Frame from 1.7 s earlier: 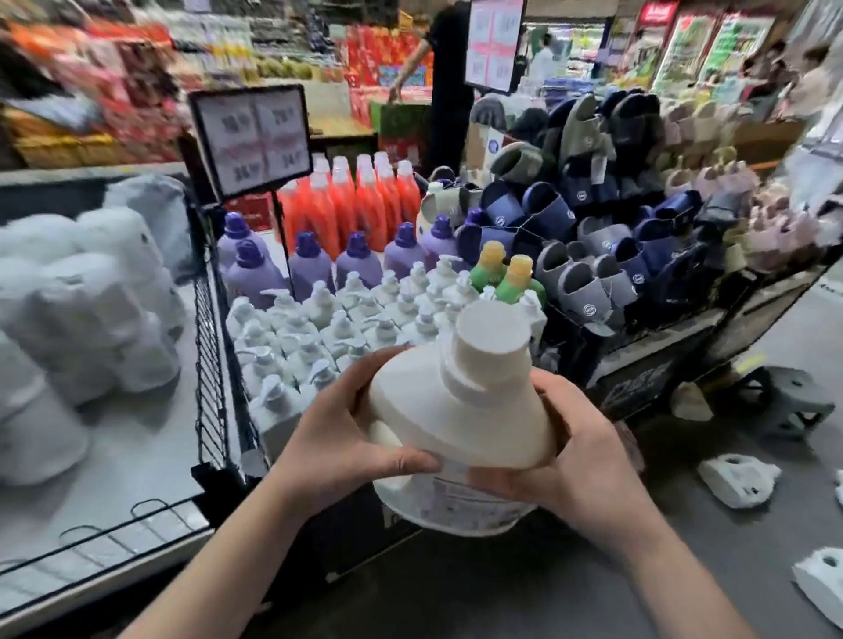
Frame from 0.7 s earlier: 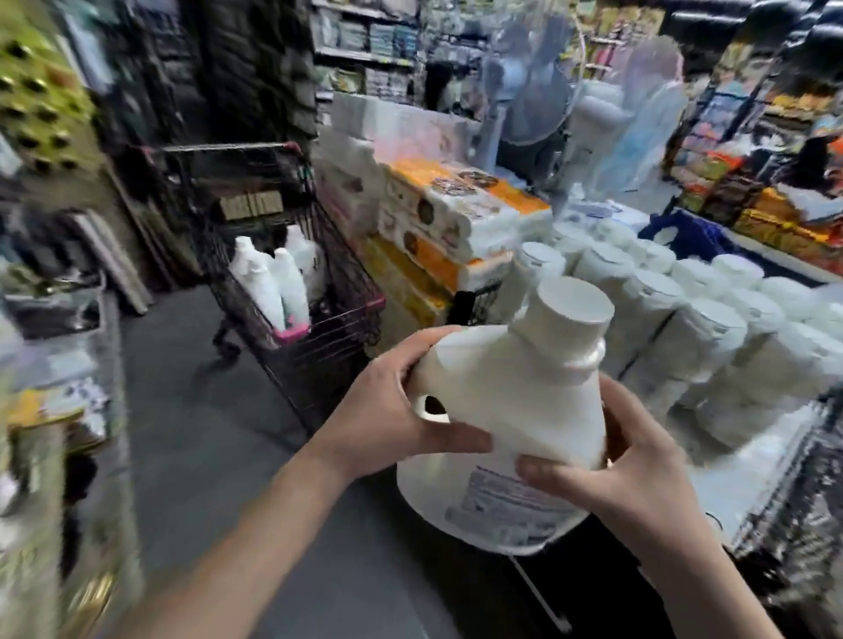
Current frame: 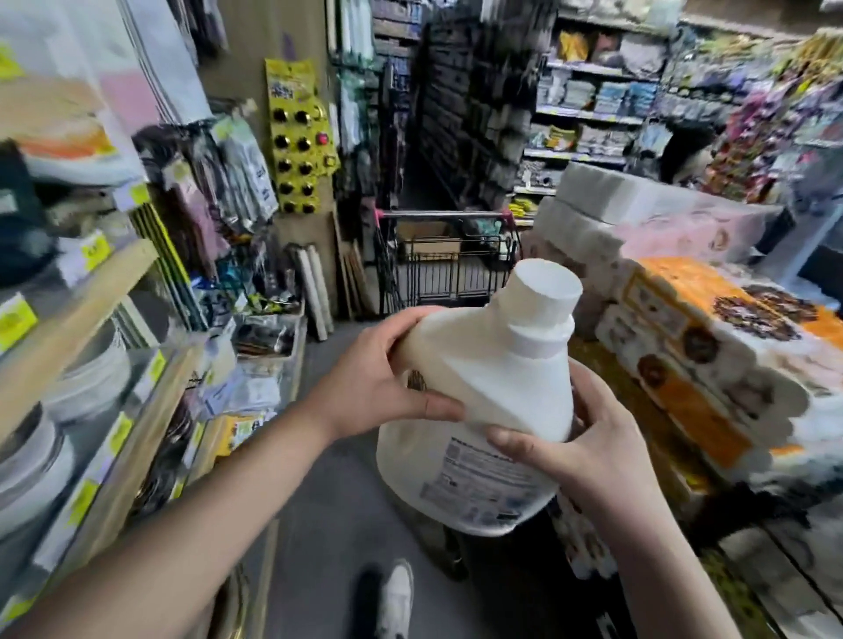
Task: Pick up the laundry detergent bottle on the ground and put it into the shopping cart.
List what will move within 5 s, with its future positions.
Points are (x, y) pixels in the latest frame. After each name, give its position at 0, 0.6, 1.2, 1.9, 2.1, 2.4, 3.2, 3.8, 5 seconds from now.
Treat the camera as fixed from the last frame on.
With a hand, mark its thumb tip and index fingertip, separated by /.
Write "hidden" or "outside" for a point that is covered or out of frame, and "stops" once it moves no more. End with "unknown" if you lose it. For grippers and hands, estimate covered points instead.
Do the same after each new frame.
white laundry detergent bottle: (481, 402) (480, 253) (502, 267) (519, 302) (516, 323) (509, 348) (493, 372) (499, 358) (498, 366)
left hand: (454, 414)/(454, 322) (469, 255)/(468, 209) (481, 257)/(504, 231) (500, 283)/(527, 267) (497, 306)/(522, 288) (496, 330)/(520, 315) (490, 355)/(508, 345) (491, 335)/(515, 322) (552, 214)/(598, 191)
right hand: (489, 446)/(533, 352) (482, 258)/(508, 216) (484, 258)/(517, 232) (505, 296)/(534, 275) (503, 309)/(532, 303) (498, 330)/(529, 334) (489, 350)/(518, 360) (502, 341)/(529, 341) (555, 219)/(605, 207)

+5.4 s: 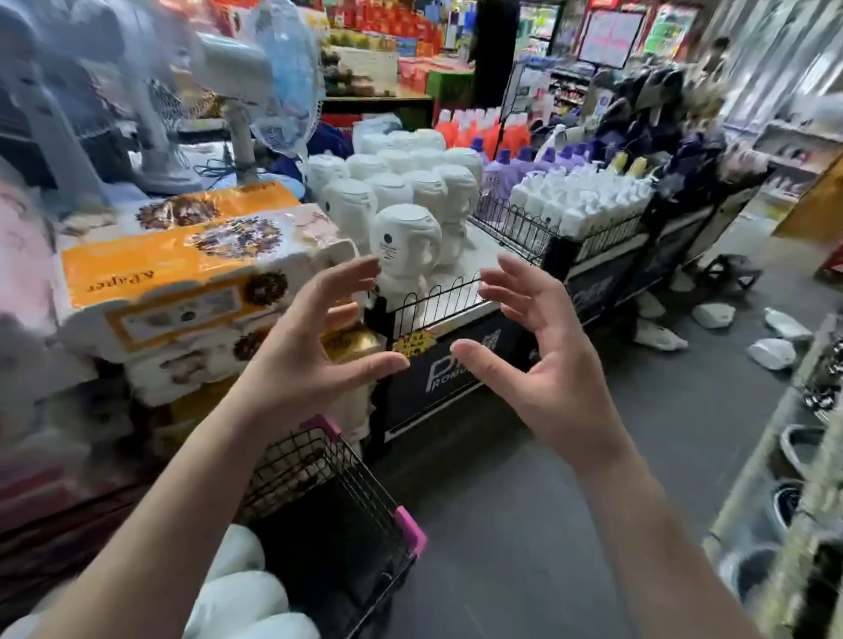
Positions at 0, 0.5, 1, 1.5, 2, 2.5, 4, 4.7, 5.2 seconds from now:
white laundry detergent bottle: (659, 337) (659, 337) (659, 337) (659, 337) (659, 337) (659, 337) (658, 335) (661, 345) (655, 357)
left hand: (402, 360)/(377, 262) (728, 331)/(699, 249) (811, 299)/(801, 247) (781, 194)/(778, 168) (793, 194)/(793, 173) (783, 204)/(776, 194) (652, 335)/(647, 323) (656, 346)/(640, 337) (659, 352)/(640, 350)
right hand: (457, 347)/(495, 262) (812, 328)/outside outside (792, 213)/(821, 195) (791, 213)/(814, 197) (793, 212)/(803, 205) (672, 338)/(679, 342) (660, 349)/(663, 359) (664, 354)/(669, 366)

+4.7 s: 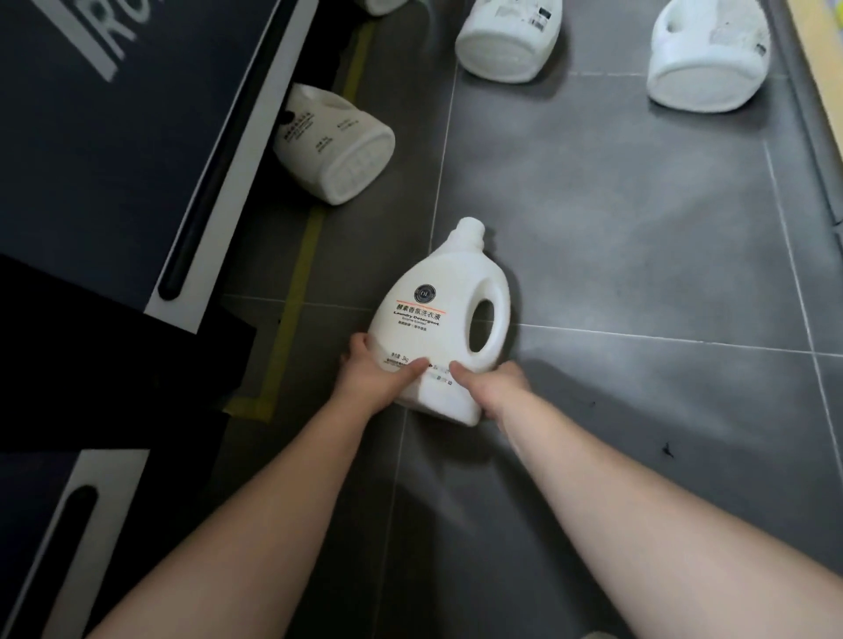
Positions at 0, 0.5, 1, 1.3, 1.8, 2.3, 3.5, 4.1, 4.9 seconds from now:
white laundry detergent bottle: (439, 327) (448, 403) (451, 389) (452, 330) (454, 347) (454, 375) hidden hidden hidden
left hand: (425, 365)/(366, 339) (445, 400)/(392, 394) (447, 387)/(407, 370) (442, 351)/(392, 317) (442, 396)/(402, 309) (451, 426)/(424, 329) unknown
right hand: (443, 365)/(474, 370) (467, 399)/(505, 397) (467, 397)/(500, 374) (462, 356)/(512, 305) (479, 393)/(491, 304) (477, 433)/(480, 330) unknown

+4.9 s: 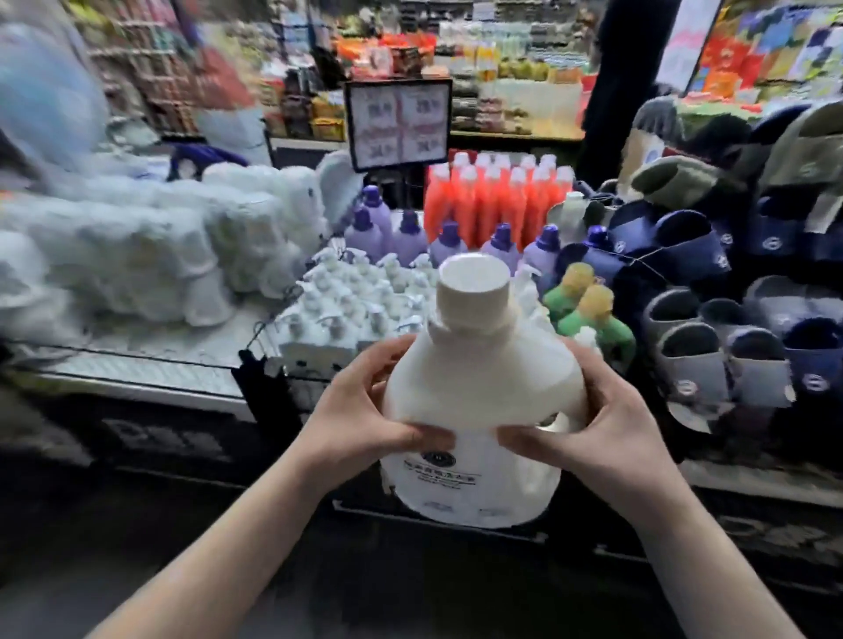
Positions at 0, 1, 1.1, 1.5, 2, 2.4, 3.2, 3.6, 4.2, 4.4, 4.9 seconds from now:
white laundry detergent bottle: (481, 402) outside outside outside outside outside outside outside outside outside outside
left hand: (446, 455)/(430, 348) outside outside outside outside outside outside outside outside outside outside
right hand: (504, 450)/(521, 352) outside outside outside outside outside outside outside outside outside outside

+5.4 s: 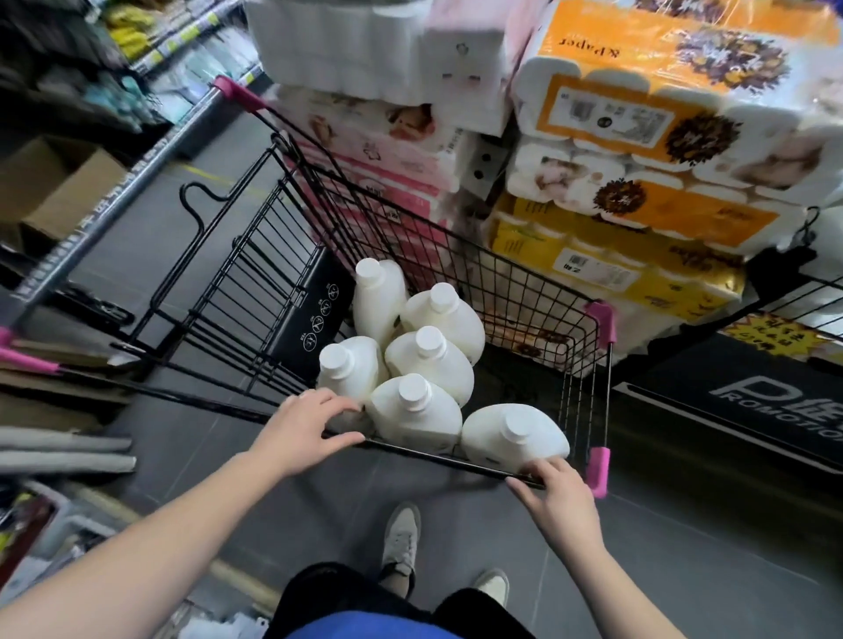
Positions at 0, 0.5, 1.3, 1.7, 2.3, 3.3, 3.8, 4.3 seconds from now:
black wire shopping cart with pink corners: (375, 329) (387, 329) (447, 353) (496, 366) (596, 399) outside outside outside
left hand: (367, 433)/(357, 413) (362, 441)/(342, 445) (449, 477)/(423, 481) (521, 499)/(489, 503) (655, 546)/(622, 552) outside outside outside
right hand: (506, 484)/(520, 479) (509, 484)/(534, 489) (603, 532)/(639, 547) (673, 562)/(713, 579) (825, 617)/outside outside outside outside

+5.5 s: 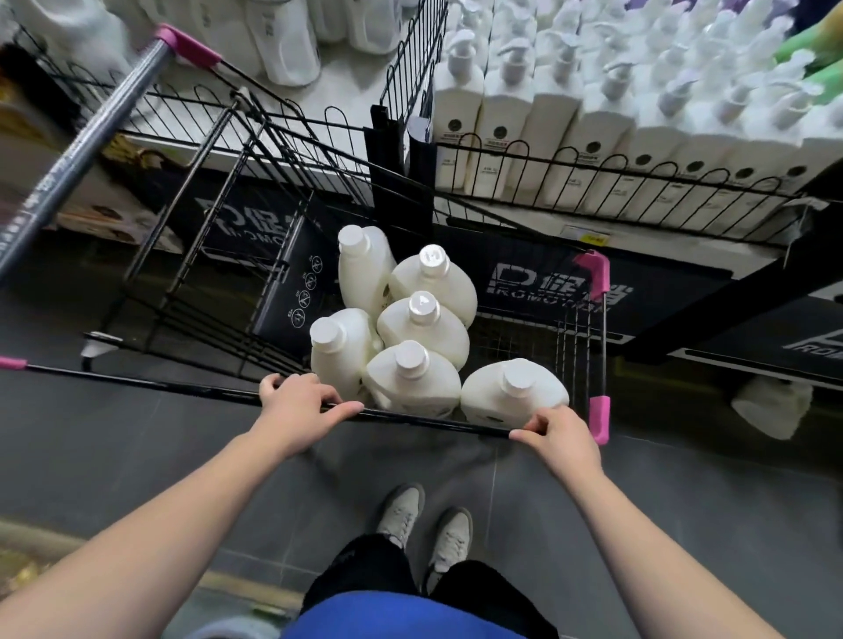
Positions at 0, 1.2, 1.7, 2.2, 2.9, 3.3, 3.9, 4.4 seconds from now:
black wire shopping cart with pink corners: (362, 296) (399, 300) (399, 300) (399, 300) hidden hidden hidden hidden
left hand: (359, 397)/(343, 410) (603, 347)/(612, 289) outside outside outside outside outside (814, 413)/(793, 390)
right hand: (509, 436)/(528, 442) (624, 355)/(661, 323) outside outside outside outside outside (834, 402)/outside

